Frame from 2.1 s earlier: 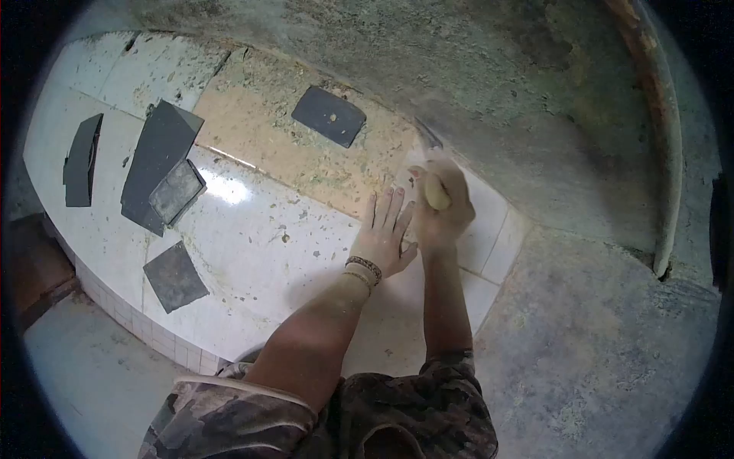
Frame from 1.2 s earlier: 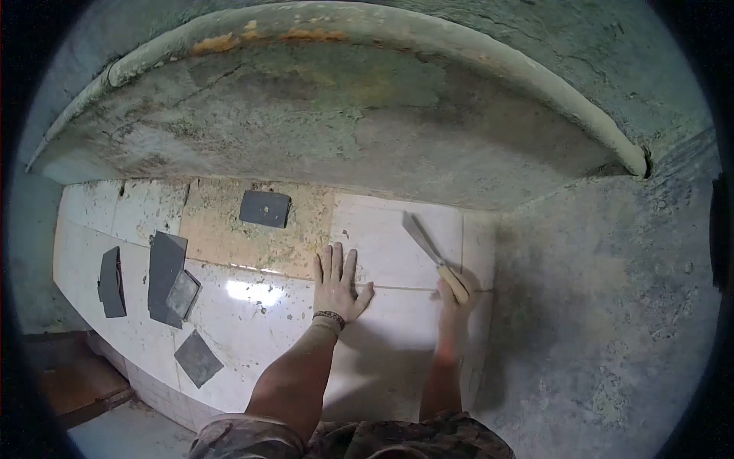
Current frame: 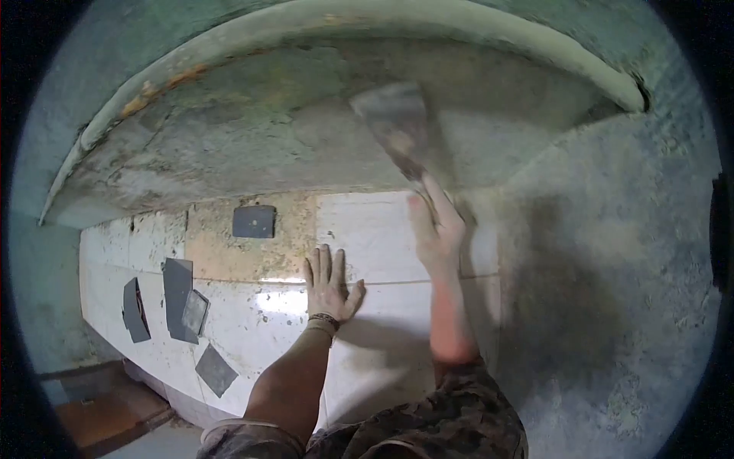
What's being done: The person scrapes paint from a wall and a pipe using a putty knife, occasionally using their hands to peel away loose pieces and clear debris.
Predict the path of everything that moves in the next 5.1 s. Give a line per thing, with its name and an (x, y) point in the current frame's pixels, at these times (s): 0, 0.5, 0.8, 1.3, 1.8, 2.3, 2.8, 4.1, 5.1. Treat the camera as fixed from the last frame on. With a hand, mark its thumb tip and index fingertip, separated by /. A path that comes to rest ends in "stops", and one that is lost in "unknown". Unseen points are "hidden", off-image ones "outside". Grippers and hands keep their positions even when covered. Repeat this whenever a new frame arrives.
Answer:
metal putty knife with wooden handle: (403, 149) (378, 150) (379, 150) (362, 122) (385, 111) (409, 124) (377, 139) (351, 156) (342, 141)
right hand: (410, 198)/(421, 174) (387, 199)/(395, 172) (390, 203)/(401, 175) (402, 187)/(414, 153) (434, 170)/(445, 136) (429, 168)/(431, 152) (427, 191)/(439, 164) (350, 206)/(364, 176) (346, 194)/(354, 165)

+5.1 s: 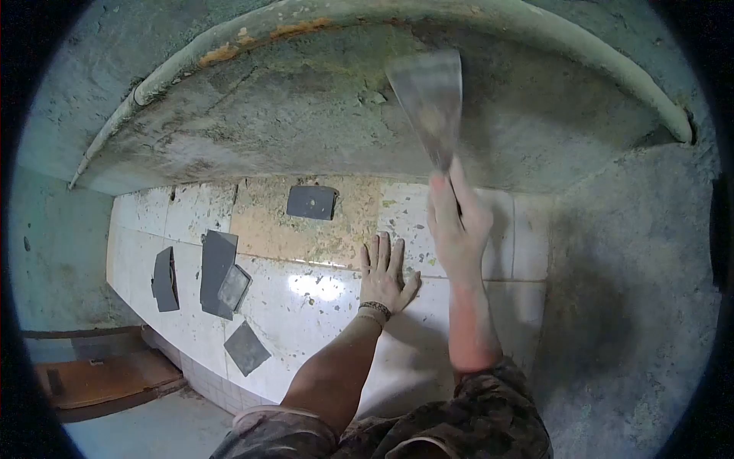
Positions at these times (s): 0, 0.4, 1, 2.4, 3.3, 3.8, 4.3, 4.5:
metal putty knife with wooden handle: (436, 130) (444, 149) (450, 148) (513, 158) (467, 130) (461, 118) (507, 123) (443, 116)
right hand: (437, 181)/(443, 155) (439, 198)/(442, 177) (438, 191)/(444, 166) (554, 212)/(548, 197) (507, 193)/(505, 166) (503, 180)/(510, 154) (546, 197)/(541, 160) (489, 163)/(486, 134)

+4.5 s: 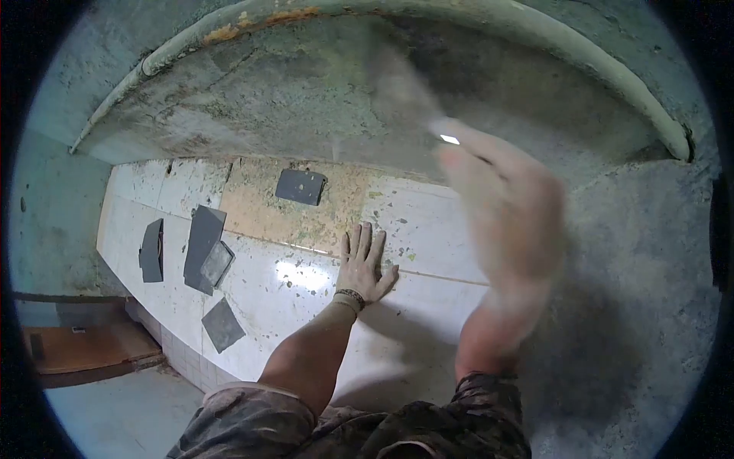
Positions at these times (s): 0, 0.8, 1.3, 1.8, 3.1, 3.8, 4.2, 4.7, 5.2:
metal putty knife with wooden handle: (419, 103) (310, 83) (324, 105) (270, 113) (385, 161) (391, 156) (392, 157) (356, 160) (387, 178)
right hand: (460, 151)/(462, 124) (346, 116)/(347, 93) (343, 146)/(353, 121) (305, 134)/(314, 119) (411, 190)/(421, 184) (412, 192)/(417, 186) (406, 196)/(414, 186) (378, 188)/(382, 178) (403, 212)/(411, 204)

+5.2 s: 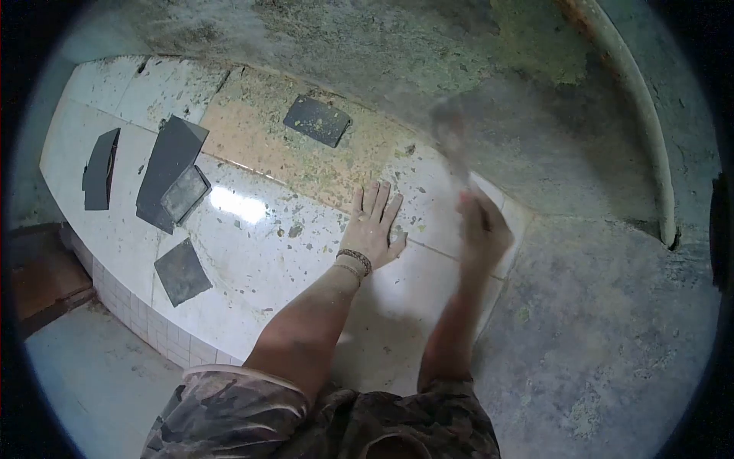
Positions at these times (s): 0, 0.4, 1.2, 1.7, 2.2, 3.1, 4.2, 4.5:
metal putty knife with wooden handle: (456, 155) (504, 165) (488, 150) (494, 139) (437, 117) (505, 117) (542, 84) (575, 92)
left hand: (403, 234)/(397, 194) (405, 233)/(398, 192) (403, 237)/(398, 195) (405, 237)/(398, 195) (403, 233)/(396, 193) (515, 116)/(489, 106) (554, 102)/(506, 73) (590, 103)/(534, 68)
right hand: (466, 196)/(470, 188) (512, 203)/(517, 199) (500, 192)/(507, 189) (508, 184)/(510, 176) (450, 156)/(461, 150) (537, 158)/(527, 137) (592, 143)/(577, 116) (626, 170)/(613, 139)

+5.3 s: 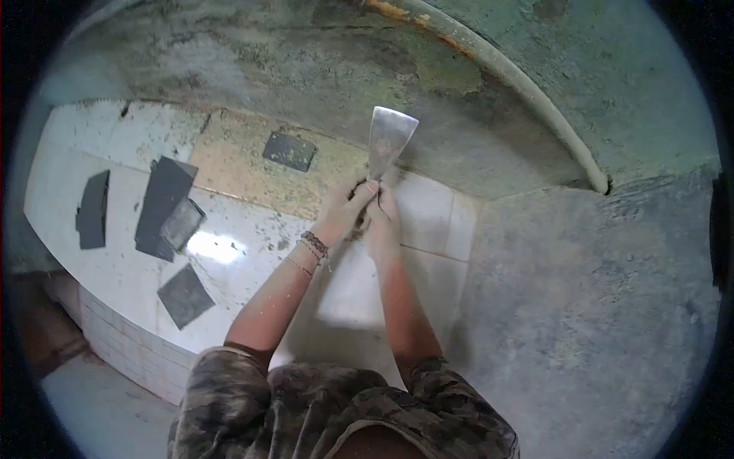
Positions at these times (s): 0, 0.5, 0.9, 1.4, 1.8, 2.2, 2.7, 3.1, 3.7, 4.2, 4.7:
metal putty knife with wooden handle: (384, 153) (387, 121) (399, 115) (412, 114) (430, 109) (426, 115) (436, 104) (411, 83) (404, 81) (407, 93) (419, 113)
left hand: (371, 187)/(372, 181) (376, 126)/(361, 140) (391, 115)/(373, 128) (401, 117)/(384, 131) (417, 114)/(399, 127) (417, 118)/(402, 129) (427, 106)/(411, 124) (403, 89)/(387, 111) (395, 88)/(376, 109) (402, 99)/(384, 115) (411, 117)/(397, 134)
right hand: (376, 185)/(366, 180) (362, 142)/(354, 135) (358, 127)/(362, 119) (377, 136)/(381, 126) (392, 136)/(392, 123) (387, 139)/(387, 129) (409, 128)/(403, 117) (388, 113)/(373, 109) (371, 120)/(365, 111) (380, 123)/(367, 116) (398, 141)/(388, 135)

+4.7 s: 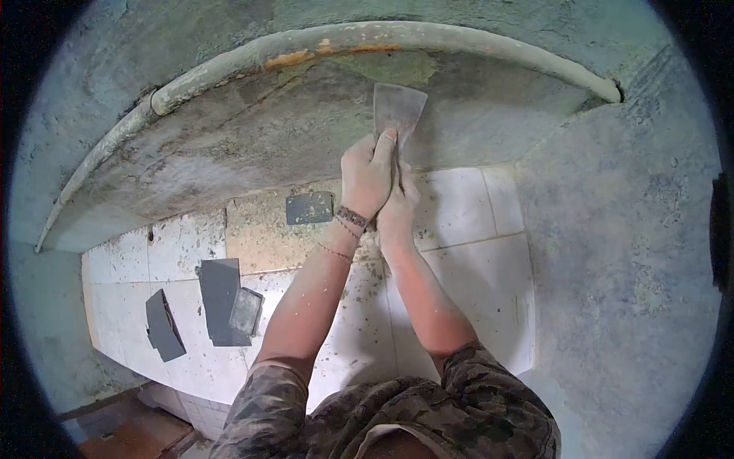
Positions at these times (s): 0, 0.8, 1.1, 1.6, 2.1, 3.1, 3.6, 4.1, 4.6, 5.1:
metal putty knife with wooden handle: (396, 124) (409, 124) (427, 110) (420, 121) (402, 169) (378, 147) (377, 126) (371, 21) (311, 134) (283, 153)
left hand: (389, 134)/(387, 156) (407, 132)/(408, 155) (421, 122)/(417, 140) (419, 128)/(416, 151) (399, 176)/(401, 193) (397, 264)/(365, 242) (394, 263)/(361, 241) (394, 264)/(360, 240) (394, 263)/(362, 240) (396, 253)/(365, 228)
right hand: (390, 163)/(380, 159) (403, 161)/(390, 156) (411, 150)/(401, 147) (412, 159)/(401, 158) (399, 202)/(396, 199) (422, 158)/(409, 138) (415, 138)/(395, 114) (455, 75)/(480, 22) (353, 58)/(299, 92) (297, 124)/(296, 119)

